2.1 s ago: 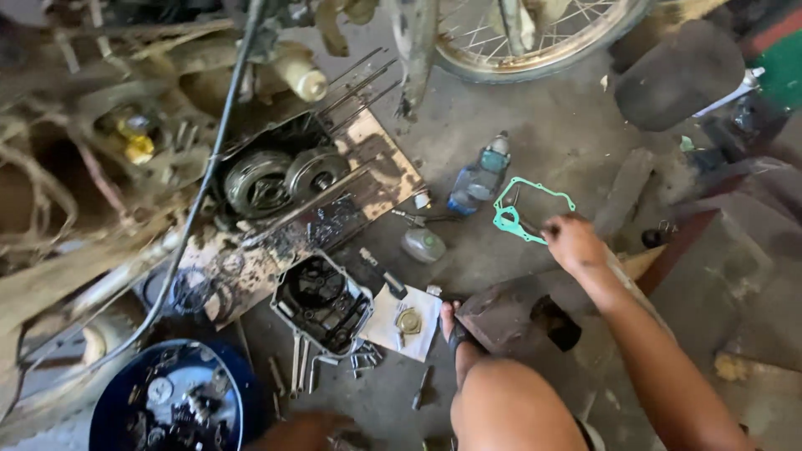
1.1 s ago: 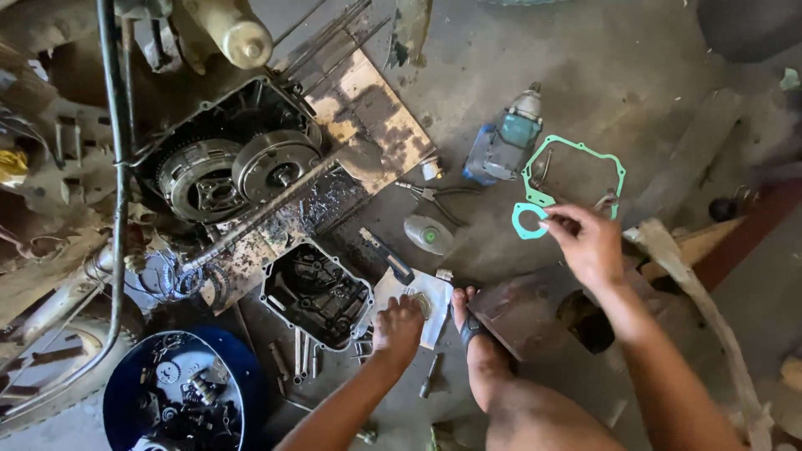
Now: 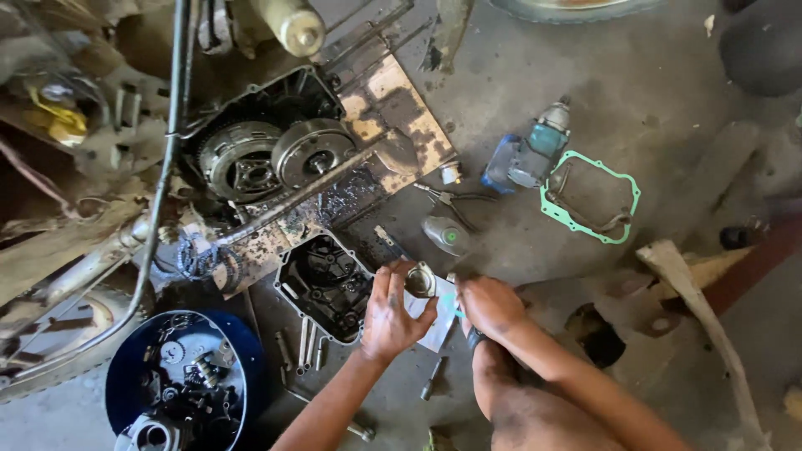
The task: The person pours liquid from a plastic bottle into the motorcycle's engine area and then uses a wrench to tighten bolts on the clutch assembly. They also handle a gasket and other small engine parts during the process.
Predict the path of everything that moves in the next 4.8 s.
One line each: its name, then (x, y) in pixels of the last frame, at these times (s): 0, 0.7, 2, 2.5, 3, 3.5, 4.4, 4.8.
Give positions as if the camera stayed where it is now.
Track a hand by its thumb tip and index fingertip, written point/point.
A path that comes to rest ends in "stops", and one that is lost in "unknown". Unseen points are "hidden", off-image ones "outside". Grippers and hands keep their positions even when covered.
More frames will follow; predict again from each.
small green ring gasket: (456, 307) (396, 309) stops
round metal cover plate: (419, 281) hidden (414, 316) stops
translucent plastic bottle: (446, 236) (427, 238) (197, 314) (216, 316) (215, 312) (226, 325) (234, 306) (219, 313)
left hand: (433, 298)/(412, 262) (389, 283)/(392, 268) (205, 346)/(158, 307) (237, 345)/(203, 309) (246, 336)/(211, 310) (254, 358)/(226, 320) (259, 340)/(223, 296) (242, 338)/(214, 307)
right hand: (456, 290)/(467, 308) (428, 247)/(436, 229) (325, 216)/(332, 248) (324, 276)/(318, 266) (315, 275)/(314, 268) (307, 281)/(314, 255) (351, 249)/(306, 249) (320, 267)/(319, 261)

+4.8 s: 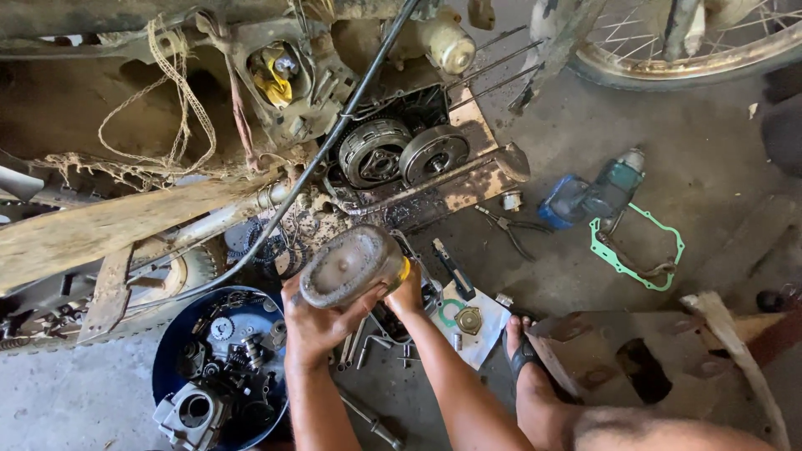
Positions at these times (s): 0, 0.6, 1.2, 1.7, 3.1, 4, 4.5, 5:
translucent plastic bottle: (355, 268) (337, 260) (328, 251) (424, 244) (441, 265) (508, 229) (513, 235) (501, 236)
left hand: (378, 290)/(355, 261) (364, 286)/(337, 254) (353, 284)/(322, 250) (356, 294)/(359, 232) (340, 254)/(402, 247) (390, 276)/(393, 269) (389, 277)/(395, 265) (444, 268)/(441, 261)
right hand: (383, 265)/(382, 260) (368, 279)/(368, 264) (375, 288)/(371, 244) (425, 274)/(424, 241) (442, 287)/(446, 253) (512, 246)/(509, 243) (532, 232)/(524, 242) (528, 225)/(506, 230)

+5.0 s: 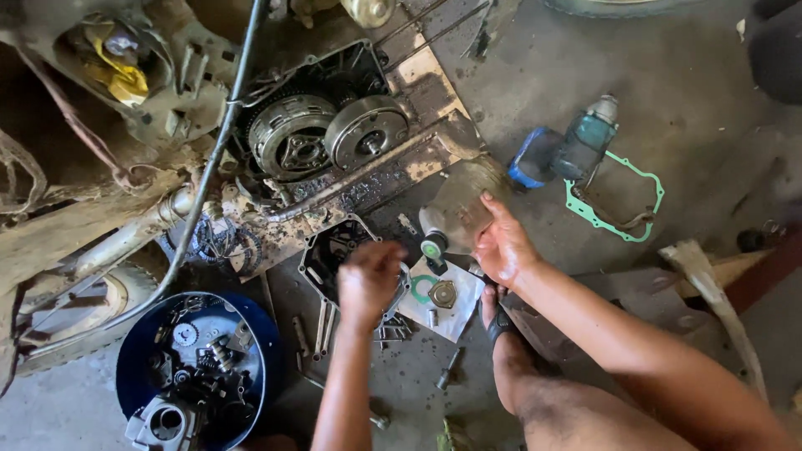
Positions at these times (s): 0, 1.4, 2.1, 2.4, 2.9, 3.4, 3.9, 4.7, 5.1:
small green ring gasket: (424, 289) (424, 289) (424, 289) (424, 289) (424, 289) (424, 289) (424, 289) (418, 305) (393, 291)
round metal cover plate: (442, 294) (346, 265) (346, 257) (343, 254) (327, 250) (330, 253) (352, 251) (355, 251) (368, 247)
translucent plastic bottle: (461, 210) (432, 245) (417, 230) (425, 229) (446, 238) (475, 208) (477, 227) stops
left hand: (398, 254)/(395, 247) (345, 267)/(341, 257) (350, 262)/(348, 255) (345, 259)/(340, 249) (320, 256)/(316, 250) (330, 255)/(323, 245) (333, 271)/(340, 254) (348, 264)/(338, 243) (354, 257)/(353, 239)
right hand: (489, 197)/(467, 203) (432, 268)/(447, 229) (416, 267)/(419, 234) (418, 264)/(426, 227) (483, 222)/(471, 219) (486, 203)/(474, 220) (446, 273)/(448, 273) (425, 295)/(423, 286) (414, 295)/(415, 279)

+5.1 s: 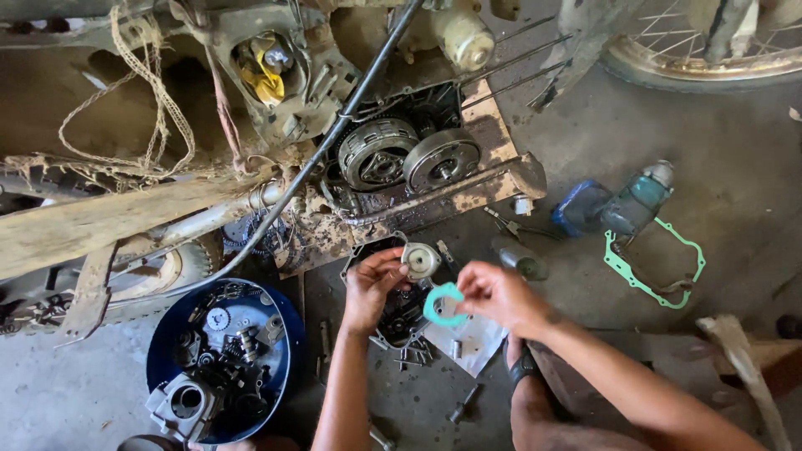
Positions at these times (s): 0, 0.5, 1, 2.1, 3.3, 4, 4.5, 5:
small green ring gasket: (445, 304) (444, 281) (444, 280) (439, 281) (429, 304) hidden hidden hidden
round metal cover plate: (420, 261) (442, 282) (444, 282) (442, 282) (441, 250) (436, 221) (450, 207) (455, 182)
left hand: (404, 269)/(405, 252) (421, 280)/(429, 266) (426, 286)/(432, 267) (425, 283)/(426, 269) (435, 260)/(439, 251) (421, 228)/(416, 217) (432, 213)/(419, 205) (402, 219)/(398, 204)
right hand: (458, 312)/(461, 297) (454, 284)/(457, 270) (458, 284)/(460, 284) (456, 281)/(461, 283) (459, 262)/(455, 250) (422, 230)/(460, 218) (436, 216)/(477, 196) (427, 193)/(473, 181)

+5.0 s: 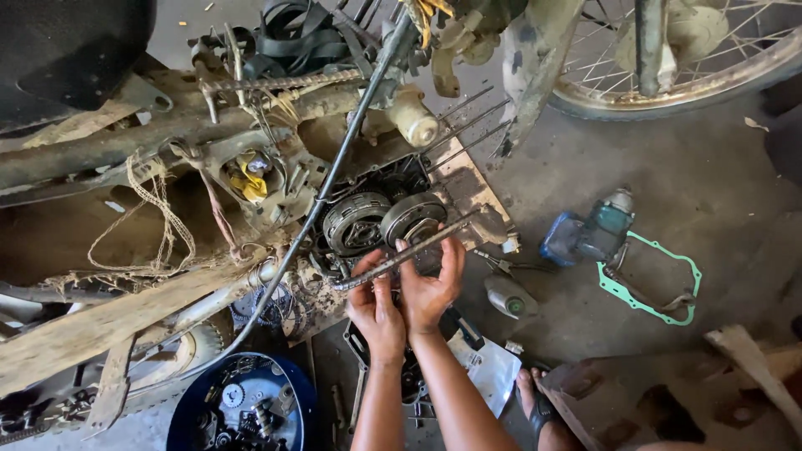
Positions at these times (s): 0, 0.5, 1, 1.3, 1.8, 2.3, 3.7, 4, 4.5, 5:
black-lined engine side cover: (399, 356) (399, 356) (399, 356) (399, 356) (399, 356) (399, 356) (386, 335) stops
left hand: (381, 270)/(377, 257) (378, 269)/(374, 249) (377, 269)/(377, 250) (386, 303)/(389, 292) (387, 319)/(393, 314) (402, 321)/(404, 324) (404, 323)/(403, 322) (407, 331)/(407, 325) (406, 332)/(411, 325) (414, 327)/(405, 326)
right hand: (401, 245)/(438, 231) (395, 242)/(431, 224) (395, 238)/(426, 232) (396, 242)/(437, 220) (413, 278)/(417, 276) (405, 283)/(408, 283) (406, 280)/(407, 280) stops

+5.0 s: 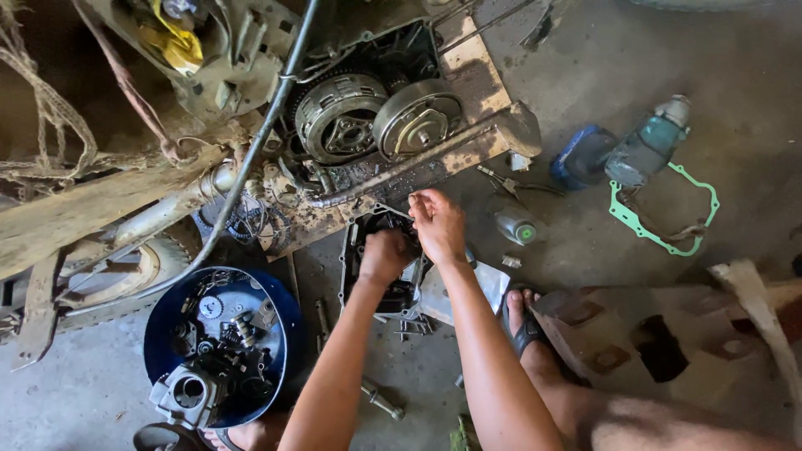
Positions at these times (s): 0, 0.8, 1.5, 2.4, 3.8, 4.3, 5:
long metal screwdriver: (378, 400) (378, 400) (362, 407) hidden (430, 266) (437, 251) (435, 239)
small screws: hidden (384, 236) (339, 232) (404, 205) (401, 168) (412, 156) (419, 147)
left hand: (412, 250)/(403, 250) (377, 222)/(381, 219) (325, 228)/(328, 221) (395, 197)/(404, 188) (389, 168)/(402, 161) (398, 155)/(416, 152) (403, 145)/(418, 142)
right hand: (411, 198)/(412, 198) (390, 215)/(396, 215) (340, 322)/(344, 328) (481, 360)/(494, 353) (470, 301)/(483, 299) (476, 287)/(489, 286) (468, 276)/(479, 268)

